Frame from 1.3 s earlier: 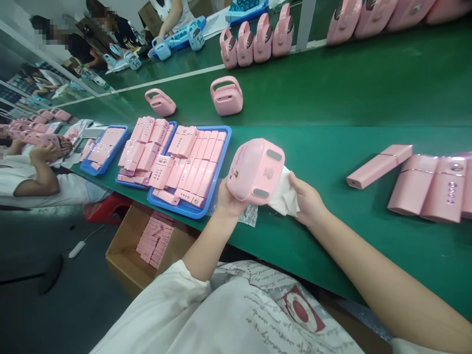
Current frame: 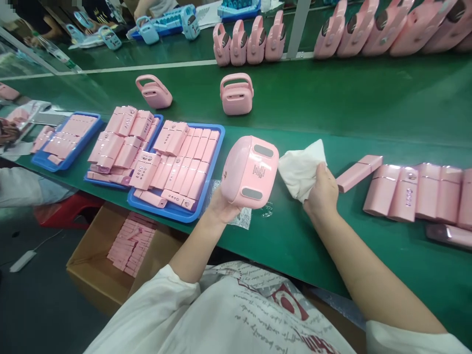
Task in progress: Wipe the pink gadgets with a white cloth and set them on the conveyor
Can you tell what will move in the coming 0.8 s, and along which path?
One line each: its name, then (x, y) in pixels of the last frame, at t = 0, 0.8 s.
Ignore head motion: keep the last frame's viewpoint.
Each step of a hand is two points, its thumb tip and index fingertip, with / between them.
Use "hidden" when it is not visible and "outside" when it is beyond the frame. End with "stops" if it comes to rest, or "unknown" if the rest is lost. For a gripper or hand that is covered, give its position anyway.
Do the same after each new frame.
pink speaker with handle: (250, 172) (248, 187)
white cloth: (301, 169) (245, 70)
left hand: (237, 177)/(244, 163) (226, 178)/(238, 176)
right hand: (321, 160)/(307, 159) (244, 88)/(244, 88)

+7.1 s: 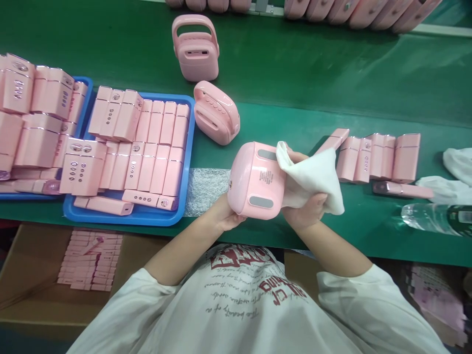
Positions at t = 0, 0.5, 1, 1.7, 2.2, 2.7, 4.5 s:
pink speaker with handle: (257, 180) (247, 177) (123, 174) hidden (262, 312) (335, 286) (399, 43)
pink speaker with handle: (196, 49) (196, 49) (196, 49) (238, 100) (247, 104) (247, 104) (267, 175)
white cloth: (313, 178) (304, 174) outside (232, 72) (279, 86) (298, 174) (309, 146)
left hand: (251, 182)/(254, 185) (245, 178)/(246, 186) (199, 164)/(196, 176) (200, 180)/(205, 185) (205, 197)/(206, 199) (247, 178)/(253, 184) (268, 148)/(273, 158)
right hand: (308, 200)/(267, 151) (297, 182)/(267, 163) (212, 21)/(215, 22) (246, 80)/(248, 79) (296, 83)/(278, 108) (299, 169)/(273, 168) (322, 137)/(322, 137)

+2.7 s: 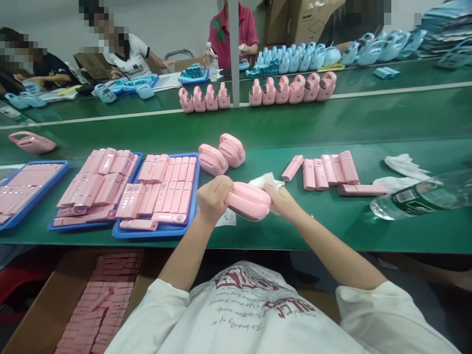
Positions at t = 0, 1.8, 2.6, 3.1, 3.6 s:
pink speaker with handle: (247, 201) (260, 126) stops
pink speaker with handle: (232, 149) (248, 188) (239, 197) (236, 191) (238, 197)
white cloth: (265, 184) (279, 169) (259, 195) (252, 209) (261, 180)
left hand: (228, 184)/(234, 189) (242, 170)/(248, 176) (238, 194)/(236, 176) (234, 190)/(235, 174) (225, 186)/(231, 174)
right hand: (262, 179)/(252, 184) (284, 162)/(285, 162) (244, 202)/(235, 195) (242, 210)/(236, 199) (256, 183)/(249, 185)

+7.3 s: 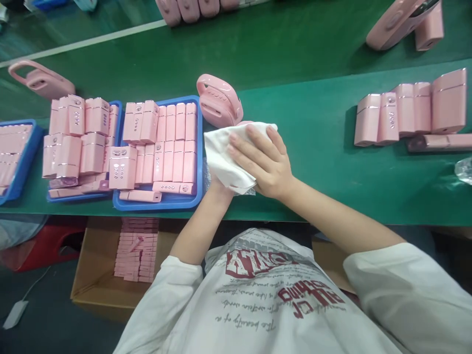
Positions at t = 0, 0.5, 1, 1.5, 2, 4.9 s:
pink speaker with handle: (220, 101) (220, 101) (220, 101) (220, 101) (220, 101) (236, 130)
pink speaker with handle: (242, 157) (241, 154) (240, 151) (248, 146) (252, 157) (289, 42)
white cloth: (235, 157) (270, 160) (281, 155) (275, 170) (273, 114) (233, 71)
right hand: (234, 177)/(218, 164) (267, 169)/(242, 152) (274, 151)/(257, 151) (278, 150)/(269, 161) (267, 141)/(249, 141) (226, 107)/(232, 110)

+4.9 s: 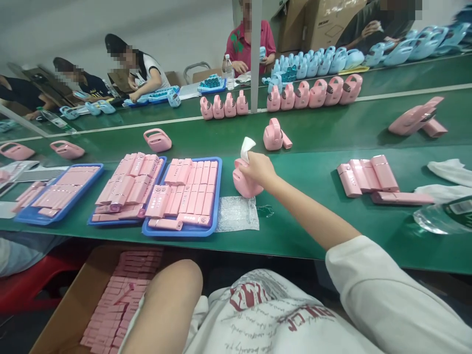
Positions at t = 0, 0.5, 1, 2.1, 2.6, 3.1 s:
pink speaker with handle: (247, 179) (250, 194) (256, 189) stops
white cloth: (247, 148) (267, 172) (262, 175) (264, 183) (260, 179) (260, 180)
right hand: (242, 166)/(245, 167) (268, 164)/(268, 175) (259, 183)/(250, 191) (268, 174)/(262, 190) (262, 172)/(259, 184) (267, 171)/(258, 183)

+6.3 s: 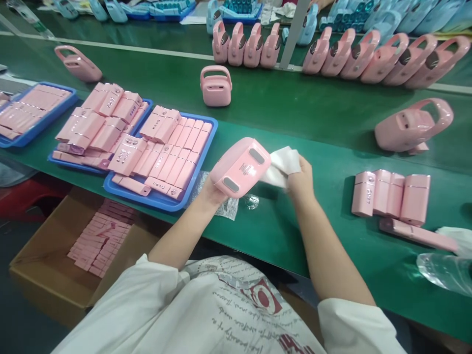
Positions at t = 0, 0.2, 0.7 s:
pink speaker with handle: (244, 164) (245, 163) (282, 109)
white cloth: (281, 166) (320, 176) (344, 198)
right hand: (291, 153)/(278, 156) (325, 171)/(337, 165) (347, 198)/(363, 196)

